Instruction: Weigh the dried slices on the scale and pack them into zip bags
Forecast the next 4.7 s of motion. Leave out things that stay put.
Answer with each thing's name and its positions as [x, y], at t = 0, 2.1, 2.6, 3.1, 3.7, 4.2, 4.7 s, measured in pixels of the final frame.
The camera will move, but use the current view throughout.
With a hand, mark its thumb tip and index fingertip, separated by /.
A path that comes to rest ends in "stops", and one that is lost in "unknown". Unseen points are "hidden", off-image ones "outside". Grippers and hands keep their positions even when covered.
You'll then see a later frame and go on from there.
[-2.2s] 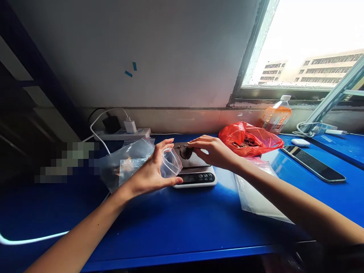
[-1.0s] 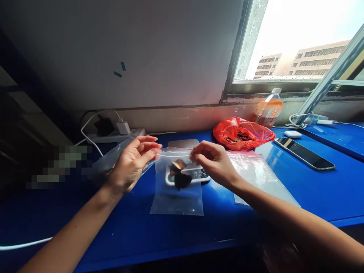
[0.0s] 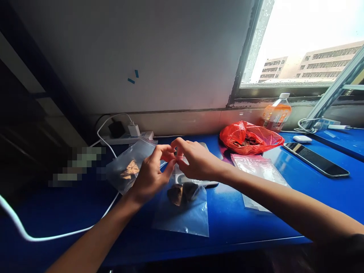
clear zip bag: [183, 200] [133, 161] [132, 164] stops
bunch of dark dried slices: [183, 193] [126, 169] hidden hidden hidden hidden hidden
bunch of brown dried slices: hidden hidden hidden [264, 123] [196, 149] [191, 153] [191, 153]
left hand: [179, 159]/[174, 151] [149, 133]/[145, 130] [151, 147]/[150, 146] [152, 147]/[151, 146] [153, 150]/[152, 149] [154, 151]/[154, 150] [152, 144]/[151, 143]
right hand: [180, 161]/[171, 152] [246, 139]/[247, 142] [251, 141]/[246, 140] [268, 126]/[263, 121] [201, 149]/[196, 149] [224, 141]/[221, 140] [246, 128]/[246, 127]

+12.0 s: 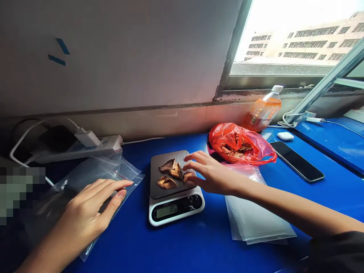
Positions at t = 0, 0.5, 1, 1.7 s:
left hand: [127, 194]/[133, 186] [137, 199]/[143, 191] [141, 199]/[148, 191] [143, 202]/[151, 195]
right hand: [191, 174]/[188, 175] [243, 170]/[236, 169] [234, 175]/[231, 174] [233, 171]/[228, 173]

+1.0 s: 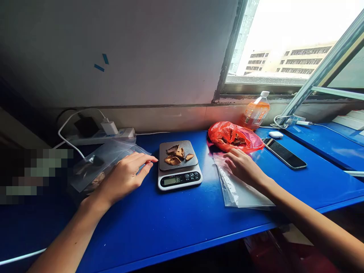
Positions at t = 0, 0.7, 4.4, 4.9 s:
right hand: [227, 161]/[224, 160] [226, 158]/[223, 159] [222, 128]/[224, 129] [222, 130]/[218, 132]

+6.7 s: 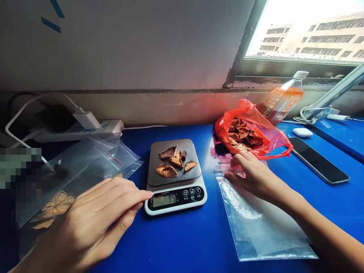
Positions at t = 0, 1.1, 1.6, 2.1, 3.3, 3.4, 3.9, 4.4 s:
clear zip bag: [259, 212] [122, 254] [121, 248] [127, 243] [109, 201] [110, 199] [120, 195] [127, 196]
small dried slice: [190, 166] [190, 166] [190, 166] [190, 166] hidden hidden [188, 143] hidden
left hand: [131, 208]/[153, 201] [151, 222]/[141, 230] [160, 248]/[142, 268] [153, 259]/outside [145, 203]/[126, 153] [146, 202]/[129, 155] [156, 217]/[131, 152] [160, 215]/[127, 158]
right hand: [227, 173]/[233, 170] [152, 217]/[144, 228] [145, 254]/[144, 257] outside/[133, 216] [174, 171]/[171, 157] [178, 165]/[173, 160] [191, 146]/[188, 147] [129, 200]/[137, 204]

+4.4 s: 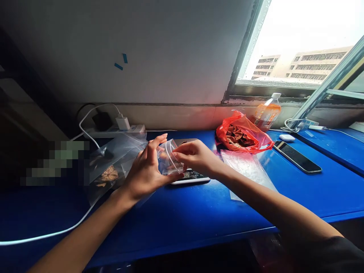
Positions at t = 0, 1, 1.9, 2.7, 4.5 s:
clear zip bag: [156, 168] [153, 168] [152, 186] [161, 187] [104, 160]
bunch of brown dried slices: [183, 147] [183, 137] [148, 198] [158, 199] [96, 165]
left hand: [181, 175]/[165, 137] [179, 171]/[158, 133] [161, 144]/[161, 140] [165, 147]/[163, 152] [123, 131]/[113, 119]
right hand: [168, 156]/[170, 163] [185, 142]/[188, 145] [183, 165]/[184, 165] [178, 155]/[179, 153] [240, 133]/[240, 131]

